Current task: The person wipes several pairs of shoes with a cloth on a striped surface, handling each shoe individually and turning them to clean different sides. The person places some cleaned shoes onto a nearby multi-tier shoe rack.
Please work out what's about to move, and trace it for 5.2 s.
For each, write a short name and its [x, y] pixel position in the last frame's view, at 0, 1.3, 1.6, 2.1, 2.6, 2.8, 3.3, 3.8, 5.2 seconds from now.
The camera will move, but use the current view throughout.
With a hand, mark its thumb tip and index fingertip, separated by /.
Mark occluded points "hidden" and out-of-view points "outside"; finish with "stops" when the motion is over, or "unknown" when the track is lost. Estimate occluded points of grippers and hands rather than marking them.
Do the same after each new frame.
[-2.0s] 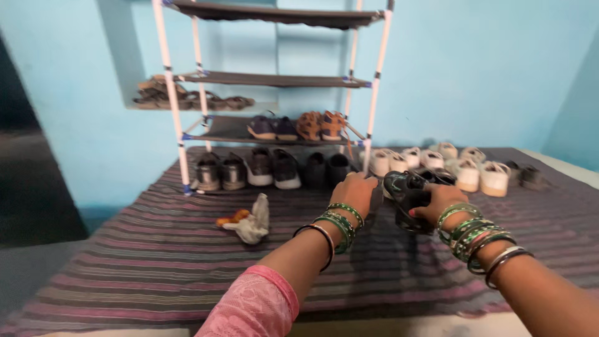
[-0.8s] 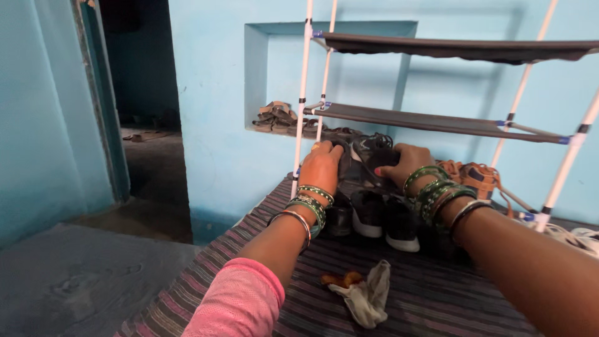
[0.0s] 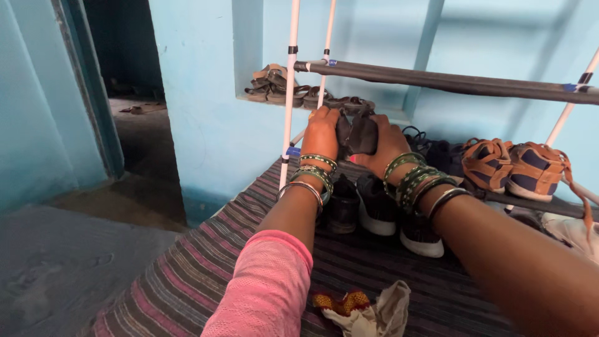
black lace-up shoe: [341, 129] [331, 142] stops
black lace-up shoe: [363, 133] [365, 146] stops
white cloth with orange border: [370, 314] [370, 314] [370, 314] [410, 327] outside outside outside outside outside
left hand: [330, 125]/[337, 115] [348, 179]/[335, 145] [363, 251]/[349, 217] [404, 323]/[394, 291] outside/[573, 330] outside outside outside outside
right hand: [354, 159]/[375, 121] [369, 191]/[380, 168] [358, 249]/[360, 227] [416, 318]/[414, 294] outside outside outside outside outside

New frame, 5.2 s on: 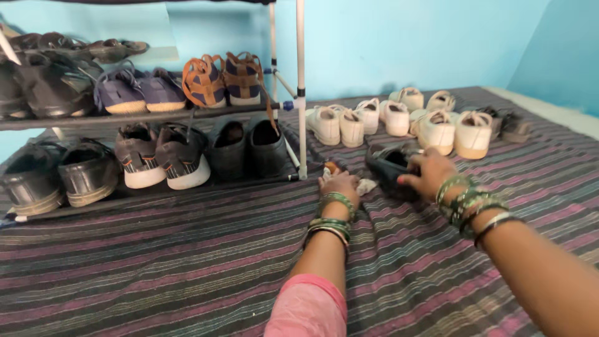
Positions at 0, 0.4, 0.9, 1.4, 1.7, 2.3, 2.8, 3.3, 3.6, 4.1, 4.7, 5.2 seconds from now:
white cloth with orange border: [352, 182] [309, 179] [331, 231] [327, 216] [389, 267] [354, 243] [301, 240] [293, 225] [321, 256] [315, 252] [290, 231] [310, 231]
black buckled loafer: [387, 172] [367, 217] [368, 272] [355, 272] [329, 249] [362, 283] [332, 289] [336, 264] [350, 263] [343, 272] [331, 267] [330, 280]
black buckled loafer: [408, 157] [393, 211] [387, 287] stops
left hand: [359, 185]/[358, 179] [303, 180]/[305, 171] [333, 222]/[329, 210] [325, 207]/[315, 196] [367, 262]/[368, 224] [339, 258]/[351, 219] [302, 237]/[302, 224] [290, 214]/[294, 214] [329, 252]/[328, 244] [331, 264]/[329, 250] [293, 235]/[285, 210] [299, 240]/[292, 222]
right hand: [401, 181]/[413, 169] [396, 234]/[409, 216] [384, 296]/[395, 273] [389, 286]/[398, 281] [394, 282]/[395, 261] [388, 297]/[394, 283] [362, 282]/[359, 264] [381, 258]/[373, 262] [380, 257]/[372, 262] [370, 260]/[358, 257] [373, 260]/[359, 257] [367, 267]/[356, 261]

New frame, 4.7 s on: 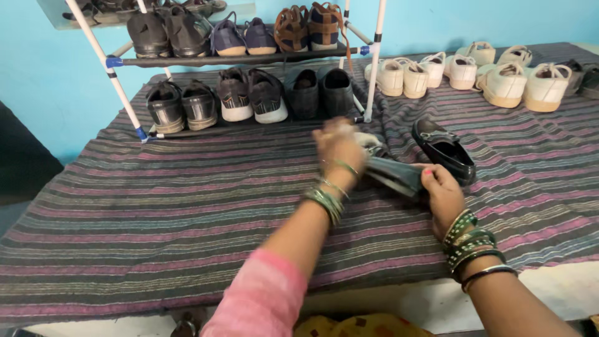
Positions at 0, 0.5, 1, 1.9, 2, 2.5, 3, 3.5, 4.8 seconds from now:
white cloth with orange border: [362, 140] [374, 146] [366, 148] [355, 147] [336, 155] [400, 159] [359, 138] [355, 135] [393, 142]
black buckled loafer: [389, 172] [387, 182] [378, 184] [380, 184] [371, 179] [388, 176] [378, 173] [388, 168] [405, 174]
left hand: [361, 149]/[356, 130] [363, 156]/[357, 144] [352, 153]/[352, 138] [364, 160]/[375, 154] [342, 155]/[350, 142] [392, 155]/[395, 152] [362, 135]/[361, 138] [354, 145]/[359, 132] [380, 143]/[390, 134]
right hand: [424, 170]/[412, 169] [418, 176]/[409, 173] [412, 179]/[410, 181] [393, 205]/[383, 183] [393, 207]/[381, 184] [388, 194]/[404, 170] [385, 196]/[402, 174] [394, 184]/[419, 163] [435, 164]/[427, 168]

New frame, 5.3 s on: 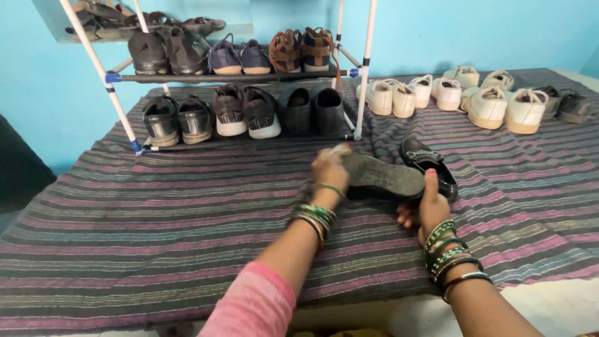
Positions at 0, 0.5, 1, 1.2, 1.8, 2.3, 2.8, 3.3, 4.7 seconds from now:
white cloth with orange border: [337, 152] [334, 151] [325, 155] [408, 165] [385, 166] [387, 175] [382, 183] [318, 149] [351, 148]
black buckled loafer: [380, 177] [381, 171] [381, 170] [354, 167] [371, 166] [356, 164] [356, 165] [371, 176] [369, 179]
left hand: [344, 157]/[350, 146] [340, 161]/[350, 147] [345, 157]/[352, 151] [417, 190]/[420, 171] [398, 181]/[400, 163] [407, 197]/[414, 171] [406, 184]/[406, 162] [296, 122]/[299, 121] [356, 153]/[362, 142]
right hand: [432, 171]/[404, 196] [435, 169]/[405, 193] [435, 167]/[405, 191] [447, 172]/[410, 179] [431, 171]/[409, 190] [421, 173]/[408, 183] [422, 169]/[406, 184] [383, 192]/[397, 180] [394, 189]/[402, 187]

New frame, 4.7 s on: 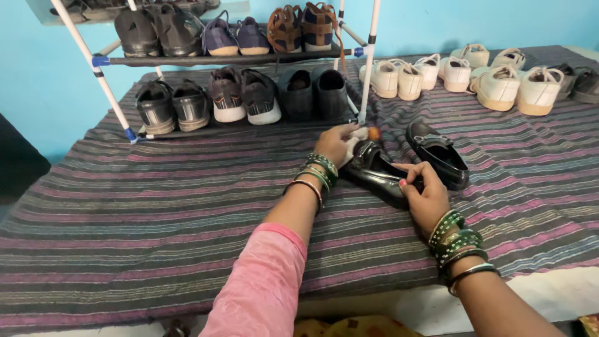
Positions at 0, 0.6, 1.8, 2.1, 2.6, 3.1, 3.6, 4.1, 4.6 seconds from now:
white cloth with orange border: [356, 139] [357, 140] [391, 167] [330, 138] [413, 160] [422, 162] [399, 180] [329, 163] [303, 118]
black buckled loafer: [376, 173] [383, 179] [366, 161] [379, 167] [339, 164] [344, 165] [338, 161] [365, 166] [267, 155]
left hand: [362, 145]/[368, 133] [366, 160]/[365, 131] [380, 203]/[386, 165] [333, 154]/[327, 134] [376, 173]/[389, 164] [387, 180]/[399, 161] [386, 184]/[395, 165] [323, 156]/[323, 138] [296, 135]/[303, 118]
right hand: [402, 183]/[411, 182] [404, 182]/[412, 178] [409, 176]/[417, 165] [405, 176]/[425, 164] [388, 195]/[396, 176] [386, 196]/[407, 169] [387, 194]/[413, 173] [381, 192]/[393, 166] [302, 185]/[307, 167]

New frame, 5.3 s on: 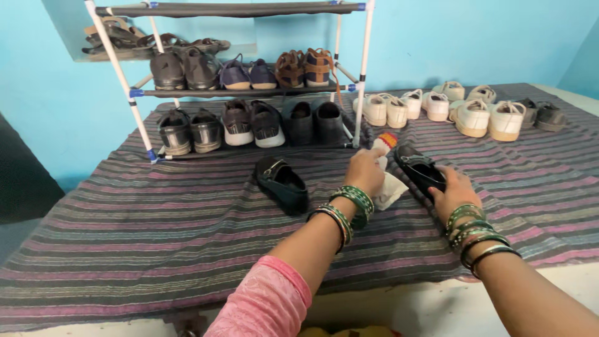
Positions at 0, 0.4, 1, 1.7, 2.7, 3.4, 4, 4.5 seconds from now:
white cloth with orange border: [386, 173] [363, 151] [376, 159] [422, 159] [449, 184] [372, 147] [386, 144] [391, 149]
black buckled loafer: [419, 171] [405, 179] [399, 185] [415, 186] [399, 181] [410, 182] [415, 182] [417, 186]
left hand: [374, 162]/[384, 151] [355, 144]/[359, 131] [365, 165]/[365, 158] [402, 184]/[413, 163] [420, 204]/[440, 186] [378, 170]/[388, 152] [385, 166]/[395, 148] [386, 175]/[395, 157]
right hand: [432, 188]/[441, 171] [423, 190]/[431, 180] [407, 203]/[419, 189] [433, 187]/[442, 192] [445, 186]/[444, 186] [448, 183]/[449, 190] stops

